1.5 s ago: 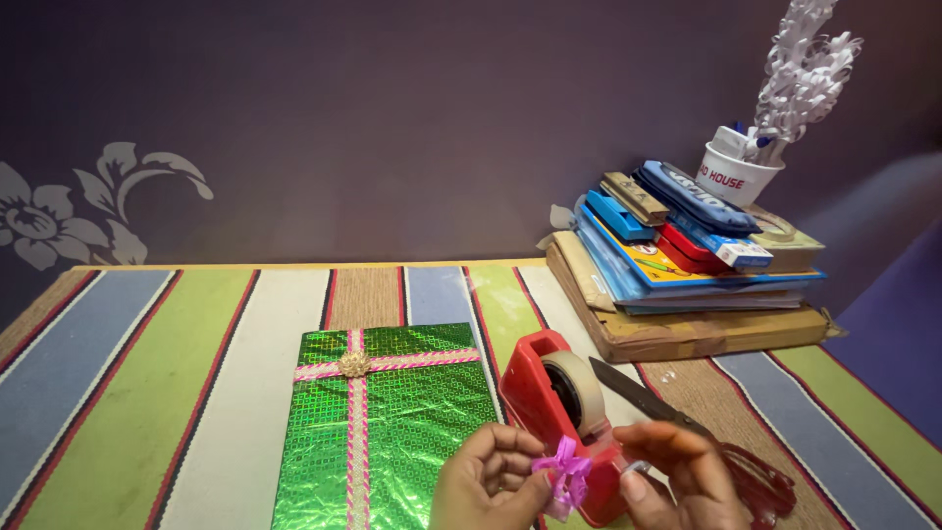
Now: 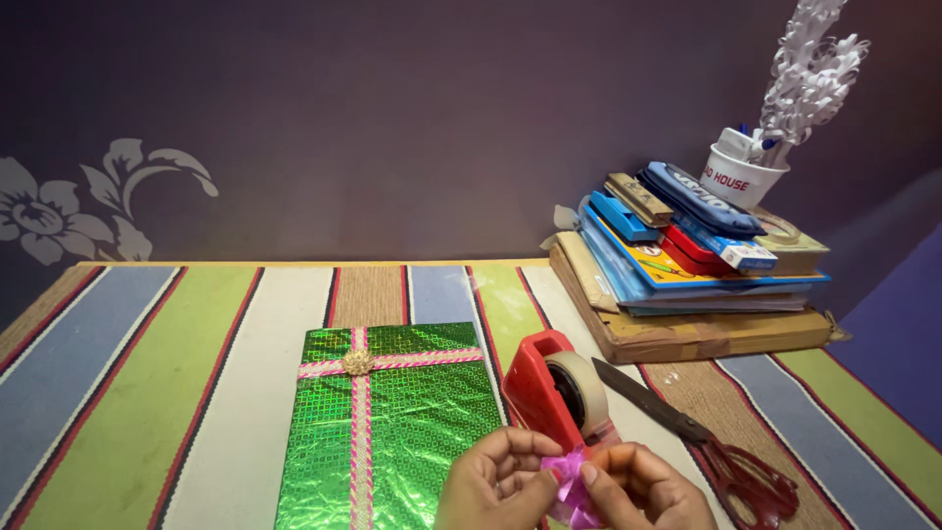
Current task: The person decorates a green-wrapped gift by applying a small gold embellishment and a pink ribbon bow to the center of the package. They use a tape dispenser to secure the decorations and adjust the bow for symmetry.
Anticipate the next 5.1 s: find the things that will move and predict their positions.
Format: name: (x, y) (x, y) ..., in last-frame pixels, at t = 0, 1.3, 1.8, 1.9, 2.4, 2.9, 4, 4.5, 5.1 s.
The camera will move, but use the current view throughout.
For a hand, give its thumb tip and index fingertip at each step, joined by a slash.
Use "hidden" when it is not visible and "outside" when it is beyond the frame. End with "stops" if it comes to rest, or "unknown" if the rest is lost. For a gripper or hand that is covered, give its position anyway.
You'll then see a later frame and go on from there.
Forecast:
curled pink ribbon bow: (570, 483) (567, 473) (560, 468) (558, 472) (545, 456) (502, 417) (476, 407) (466, 402) (421, 408)
left hand: (554, 472)/(553, 451) (545, 468)/(528, 438) (537, 459)/(512, 426) (539, 465)/(518, 426) (532, 455)/(515, 426) (495, 435)/(470, 435) (472, 429)/(474, 415) (455, 413)/(458, 422) (407, 406)/(405, 408)
right hand: (588, 475)/(590, 466) (580, 475)/(563, 467) (621, 465)/(633, 440) (628, 463)/(645, 436) (564, 466)/(557, 429) (527, 440)/(532, 415) (500, 434)/(508, 416) (481, 442)/(500, 401) (477, 488)/(469, 469)

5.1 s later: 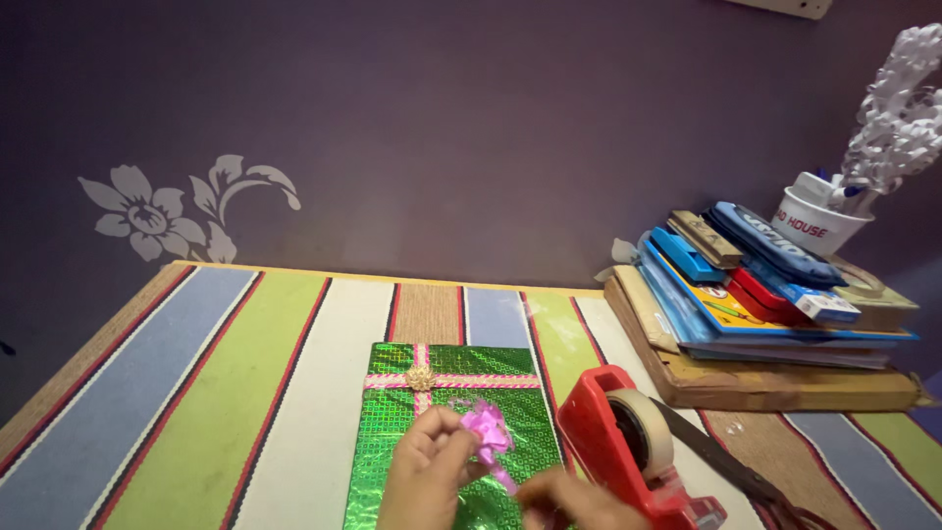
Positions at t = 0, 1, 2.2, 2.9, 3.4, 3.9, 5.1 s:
curled pink ribbon bow: (487, 433) (452, 448) (415, 367) (442, 404) (450, 406) (445, 407) (427, 404)
left hand: (473, 430)/(471, 431) (443, 450)/(444, 450) (392, 364)/(386, 376) (428, 401)/(418, 406) (432, 403)/(416, 406) (426, 401)/(411, 402) (412, 421)/(394, 388)
right hand: (536, 522)/(528, 502) (454, 450)/(458, 443) (409, 360)/(414, 359) (448, 393)/(457, 396) (448, 397)/(459, 398) (445, 400)/(460, 397) (442, 402)/(451, 397)

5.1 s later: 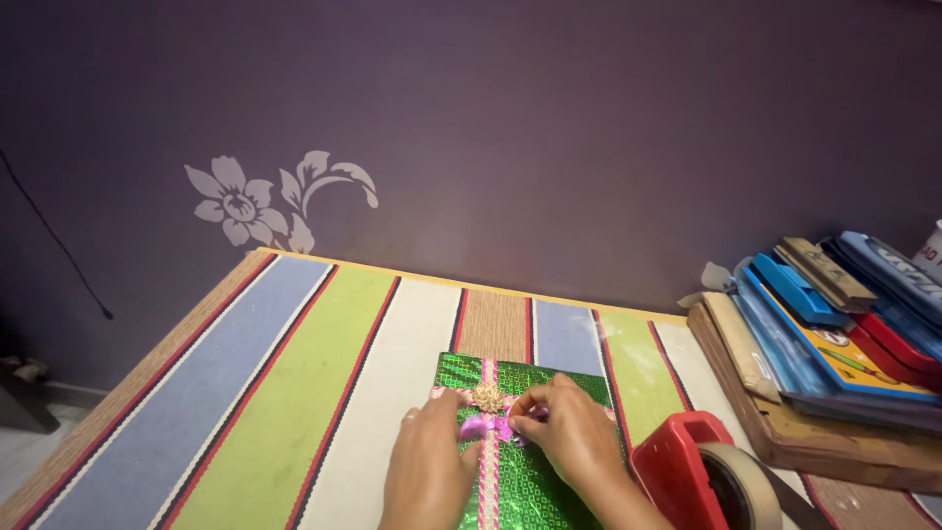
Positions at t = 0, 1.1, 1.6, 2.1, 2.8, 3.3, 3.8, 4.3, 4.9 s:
curled pink ribbon bow: (496, 427) (515, 446) (516, 459) (501, 411) (509, 429) (507, 428) (508, 423) (514, 419) (519, 419)
left hand: (481, 445)/(464, 407) (493, 463)/(490, 469) (522, 442)/(516, 414) (504, 415)/(496, 387) (492, 434)/(477, 443) (495, 438)/(479, 460) (499, 454)/(499, 411) (493, 463)/(502, 437) (492, 467)/(505, 425)
right hand: (511, 427)/(521, 422) (514, 446)/(534, 425) (523, 428)/(519, 422) (517, 422)/(513, 417) (517, 422)/(527, 434) (514, 419)/(524, 427) (513, 422)/(528, 426) (522, 416)/(535, 422) (699, 456)/(705, 459)

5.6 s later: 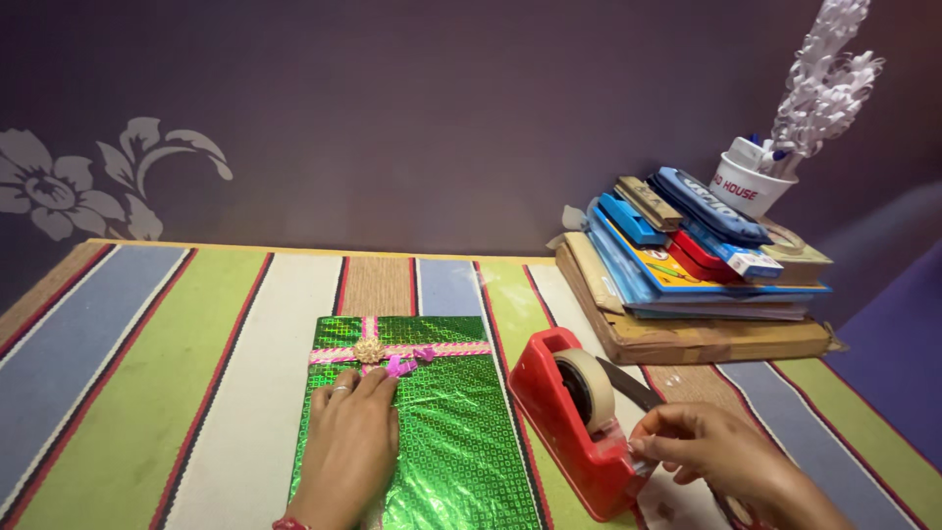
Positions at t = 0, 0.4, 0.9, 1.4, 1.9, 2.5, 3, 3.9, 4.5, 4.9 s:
piece of clear tape: (636, 456) (645, 458) (642, 459) (645, 464) (623, 504) (444, 394) (395, 376) (396, 379) hidden hidden
left hand: (391, 409)/(391, 373) (392, 410)/(390, 373) (390, 407)/(390, 372) (391, 406)/(391, 373) (387, 407)/(389, 374) (387, 414)/(388, 374) (388, 421)/(388, 375) (378, 412)/(386, 381) (370, 414)/(387, 389) (370, 411)/(386, 387)
right hand: (634, 439)/(640, 455) (658, 426)/(660, 444) (670, 461)/(683, 454) (662, 470)/(673, 462) (650, 487)/(655, 489) (484, 425)/(483, 398) (422, 395)/(425, 374) (425, 402)/(428, 382) (434, 394)/(432, 383) (435, 400)/(404, 361)

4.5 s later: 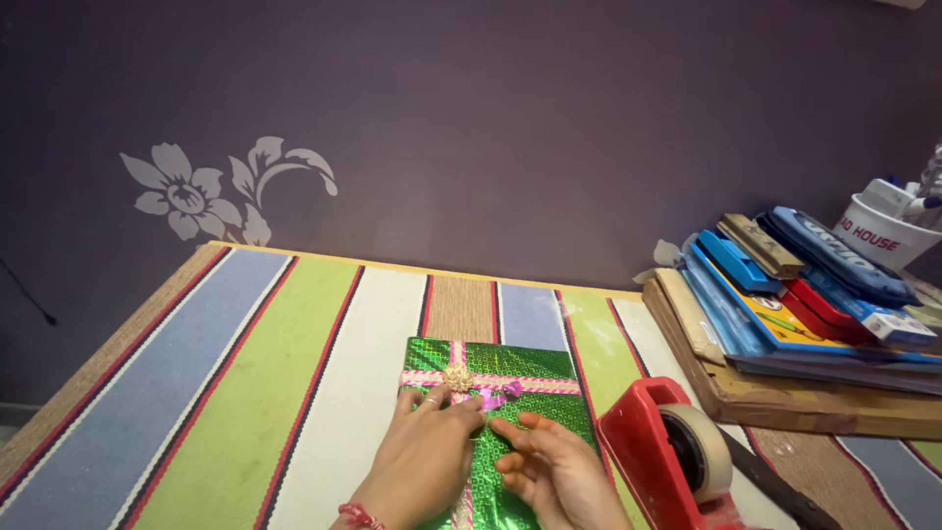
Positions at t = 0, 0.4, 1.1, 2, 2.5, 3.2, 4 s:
curled pink ribbon bow: (493, 397) (488, 397) (491, 397) (496, 399) (499, 407) (473, 405) (483, 401)
left hand: (464, 444)/(480, 420) (464, 441)/(479, 418) (463, 438)/(480, 414) (468, 429)/(476, 393) (471, 433)/(473, 404) (451, 441)/(439, 416) (487, 487)/(488, 458)
right hand: (526, 432)/(522, 419) (529, 439)/(500, 394) (540, 440)/(493, 404) (514, 409)/(516, 377) (528, 428)/(540, 449) (540, 439)/(561, 448) (475, 428)/(483, 439)

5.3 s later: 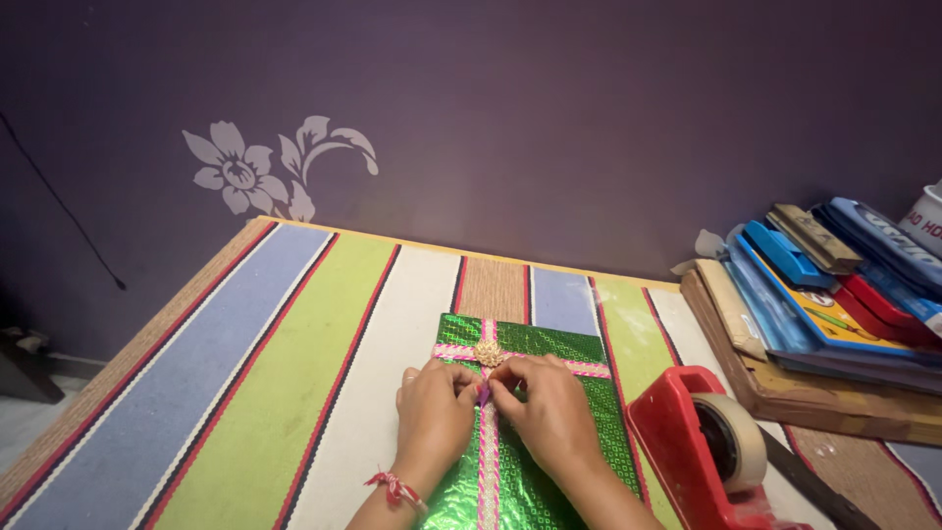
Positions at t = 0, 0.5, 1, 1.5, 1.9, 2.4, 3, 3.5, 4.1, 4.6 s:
curled pink ribbon bow: (486, 393) (484, 393) (497, 394) (501, 385) (506, 381) (513, 378) stops
left hand: (479, 386)/(475, 390) (479, 386)/(479, 387) (480, 388)/(478, 389) (471, 395)/(471, 394) (494, 384)/(497, 374) (490, 391)/(490, 393) (485, 389)/(489, 378) (496, 400)/(504, 382) stops
right hand: (493, 386)/(498, 381) (490, 390)/(499, 385) (510, 366)/(518, 367) (525, 360)/(529, 363) (521, 364)/(523, 369) (574, 341)/(580, 344) (617, 415)/(620, 393) (537, 388)/(538, 372) (541, 388)/(542, 370) (545, 426)/(552, 422)

